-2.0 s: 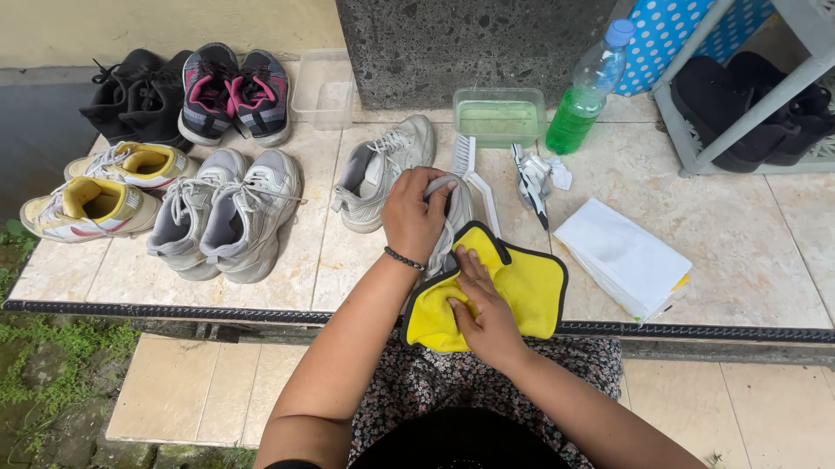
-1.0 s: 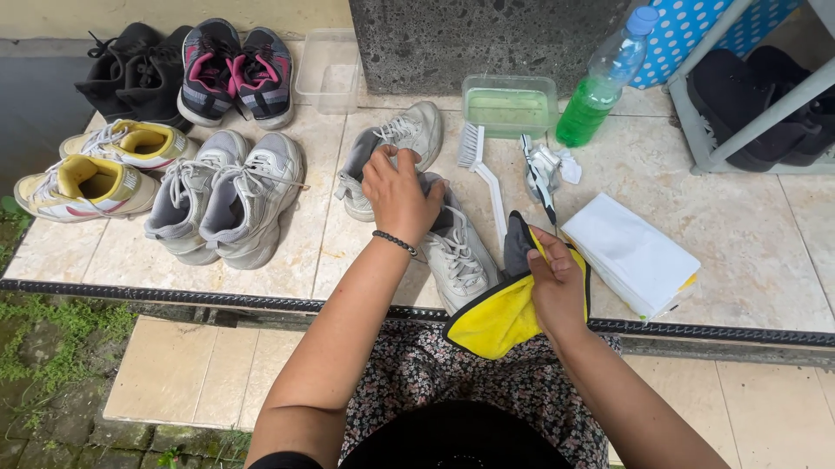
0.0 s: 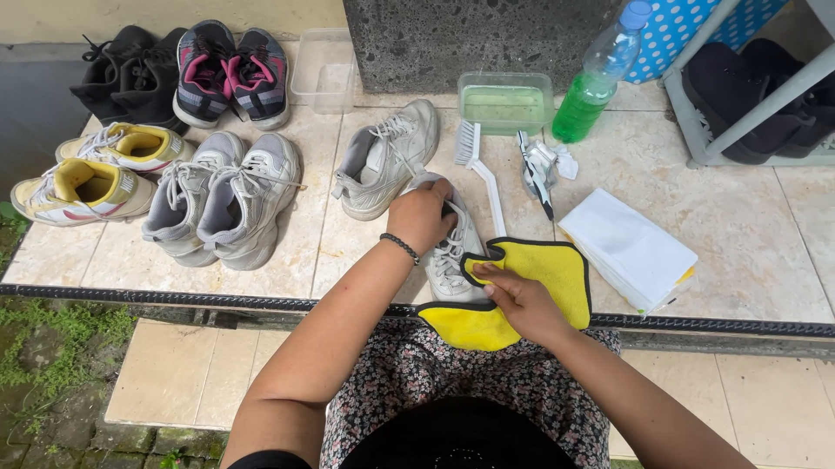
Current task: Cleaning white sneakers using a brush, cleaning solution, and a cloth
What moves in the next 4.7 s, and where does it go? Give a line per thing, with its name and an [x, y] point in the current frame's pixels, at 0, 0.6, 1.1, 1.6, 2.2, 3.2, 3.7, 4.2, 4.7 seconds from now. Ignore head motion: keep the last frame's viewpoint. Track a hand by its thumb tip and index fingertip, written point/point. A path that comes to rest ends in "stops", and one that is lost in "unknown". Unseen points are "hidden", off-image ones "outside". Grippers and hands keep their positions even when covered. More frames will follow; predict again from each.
white-grey sneaker: [453, 250] [457, 261] [455, 255] [460, 241] [461, 245] [454, 244] [463, 244] [470, 246] [470, 248]
yellow and grey cloth: [514, 294] [530, 296] [528, 277] [529, 288] [531, 286] [519, 268] [528, 304] stops
left hand: [449, 219]/[448, 198] [443, 206]/[449, 200] [444, 221]/[439, 214] [441, 221]/[437, 211] [441, 224]/[436, 211] [438, 223]/[430, 213] [435, 236]/[427, 224] [450, 277]/[462, 243] [459, 244]/[459, 238]
right hand: [487, 284]/[473, 270] [512, 279]/[499, 265] [504, 252]/[498, 228] [479, 278]/[479, 255] [483, 269]/[491, 239] [486, 243]/[488, 214] [494, 270]/[500, 245] [483, 258]/[503, 258] [496, 245]/[515, 250]

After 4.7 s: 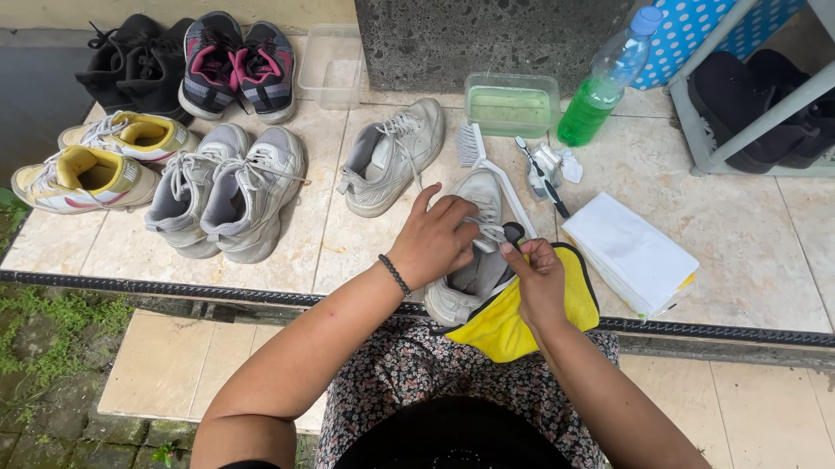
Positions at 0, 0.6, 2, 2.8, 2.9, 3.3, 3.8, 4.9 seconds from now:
yellow and grey cloth: [530, 302] [525, 286] [526, 293] [529, 292] [533, 298] [529, 284] [530, 284] [531, 274]
left hand: [468, 243]/[467, 237] [467, 254]/[467, 227] [465, 238]/[448, 224] [470, 235]/[478, 220] [466, 233]/[471, 219] [464, 243]/[471, 239] stops
right hand: [503, 246]/[521, 251] [489, 238]/[501, 228] [483, 241]/[481, 227] [510, 227]/[501, 212] [505, 249]/[494, 235] [522, 213]/[520, 194] [503, 214]/[493, 193] [509, 194]/[511, 168]

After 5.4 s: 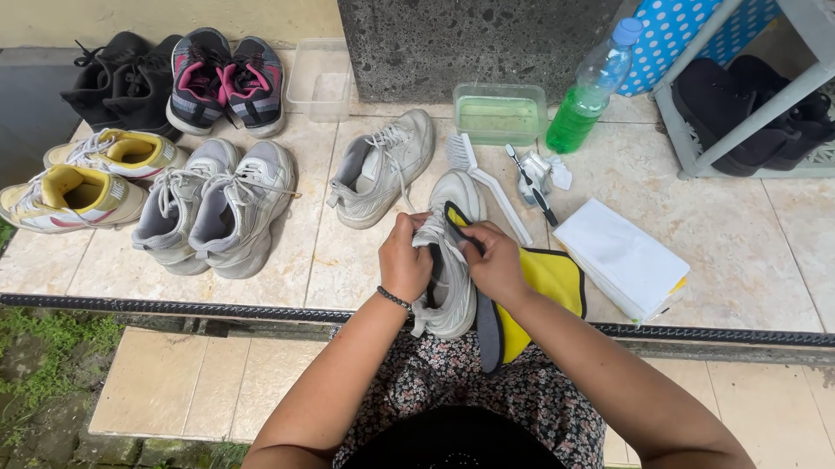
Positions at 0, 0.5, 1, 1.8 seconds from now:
left hand: [421, 237]/[420, 229] [413, 238]/[409, 231] [409, 243]/[406, 233] [407, 248]/[408, 228]
right hand: [462, 240]/[458, 229] [464, 234]/[450, 220] [492, 206]/[488, 185] [470, 247]/[459, 227]

